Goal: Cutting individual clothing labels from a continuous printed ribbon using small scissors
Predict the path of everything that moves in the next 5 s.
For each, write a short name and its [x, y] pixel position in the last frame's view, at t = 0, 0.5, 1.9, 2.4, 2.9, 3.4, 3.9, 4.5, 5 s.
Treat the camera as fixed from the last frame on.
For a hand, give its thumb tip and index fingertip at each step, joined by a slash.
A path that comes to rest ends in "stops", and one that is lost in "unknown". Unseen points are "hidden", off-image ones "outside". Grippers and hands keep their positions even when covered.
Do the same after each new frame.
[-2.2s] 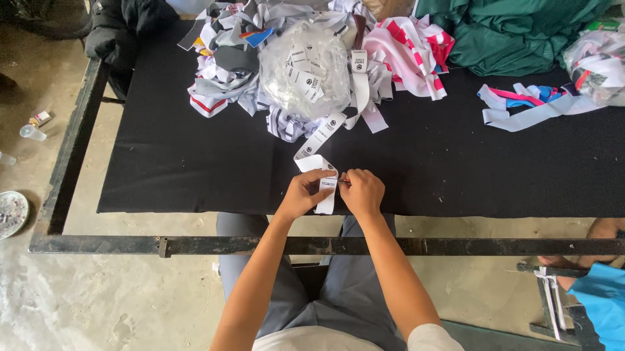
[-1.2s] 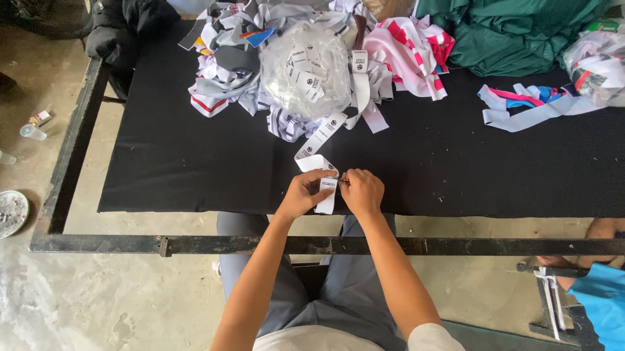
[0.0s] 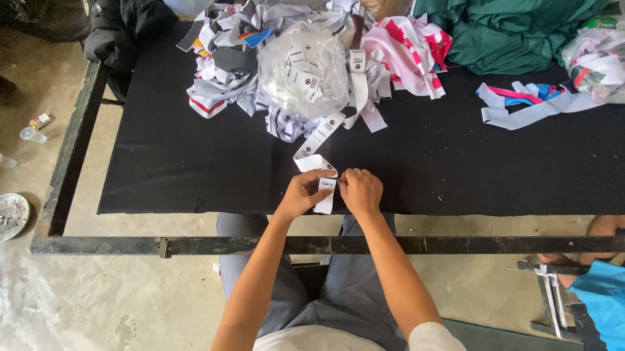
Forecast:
white printed label ribbon: [323, 132] [324, 132] [323, 130] [323, 131] [324, 131] [322, 129] [323, 124] [325, 127] [340, 127]
red and green thread snips: [342, 180] [341, 181] [356, 174] [354, 177] [357, 176] [368, 102] [326, 53] [354, 164] [346, 177]
single white clothing label: [325, 196] [325, 196] [325, 189] [329, 187] [331, 183] [340, 105] hidden hidden hidden
left hand: [330, 192]/[335, 173] [330, 192]/[336, 173] [331, 187]/[321, 160] [330, 185]/[323, 161] [330, 188]/[327, 165] [324, 179]/[325, 170] [322, 171]/[326, 162] [337, 190]/[337, 159] [312, 170]/[298, 149]
right hand: [344, 180]/[346, 183] [343, 181]/[346, 183] [340, 174]/[338, 169] [338, 176]/[338, 173] [341, 172]/[343, 171] [349, 101]/[351, 109] [323, 60]/[336, 46] [338, 168]/[339, 167] [342, 176]/[342, 171]

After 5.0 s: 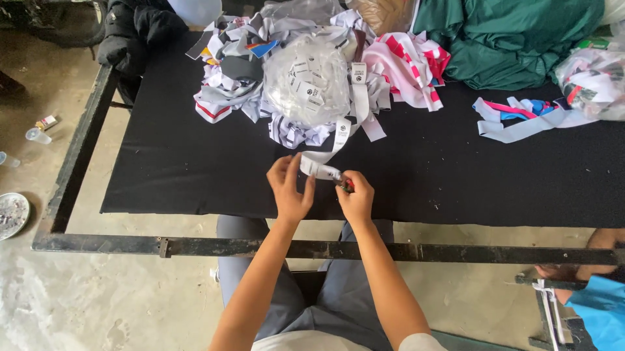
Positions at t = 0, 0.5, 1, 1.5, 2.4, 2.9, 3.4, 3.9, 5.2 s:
red and green thread snips: [346, 183] [349, 183] [338, 178] [330, 181] stops
left hand: [313, 175]/[300, 153] [325, 183]/[323, 181] [315, 176]/[314, 174] [317, 178]/[318, 176] [319, 179]/[319, 180] stops
right hand: [341, 183]/[341, 177] [335, 180]/[342, 173] [335, 180]/[328, 172] [335, 180]/[327, 186] [332, 180]/[327, 188] [331, 179]/[328, 188] [332, 181]/[325, 180] stops

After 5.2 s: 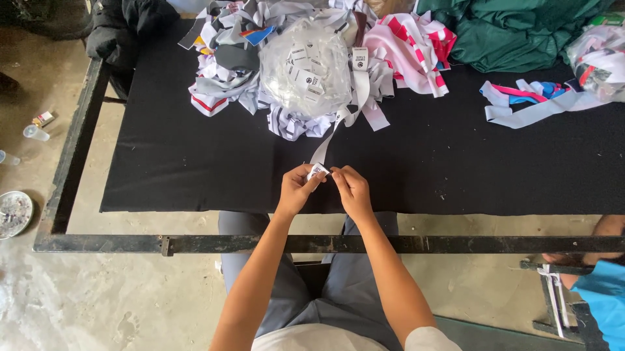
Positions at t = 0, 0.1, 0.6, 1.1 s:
red and green thread snips: [333, 173] [334, 171] [353, 161] [361, 174]
right hand: [335, 173]/[328, 171] [339, 171]/[329, 169] [355, 170]/[361, 162] [559, 146]/[519, 126]

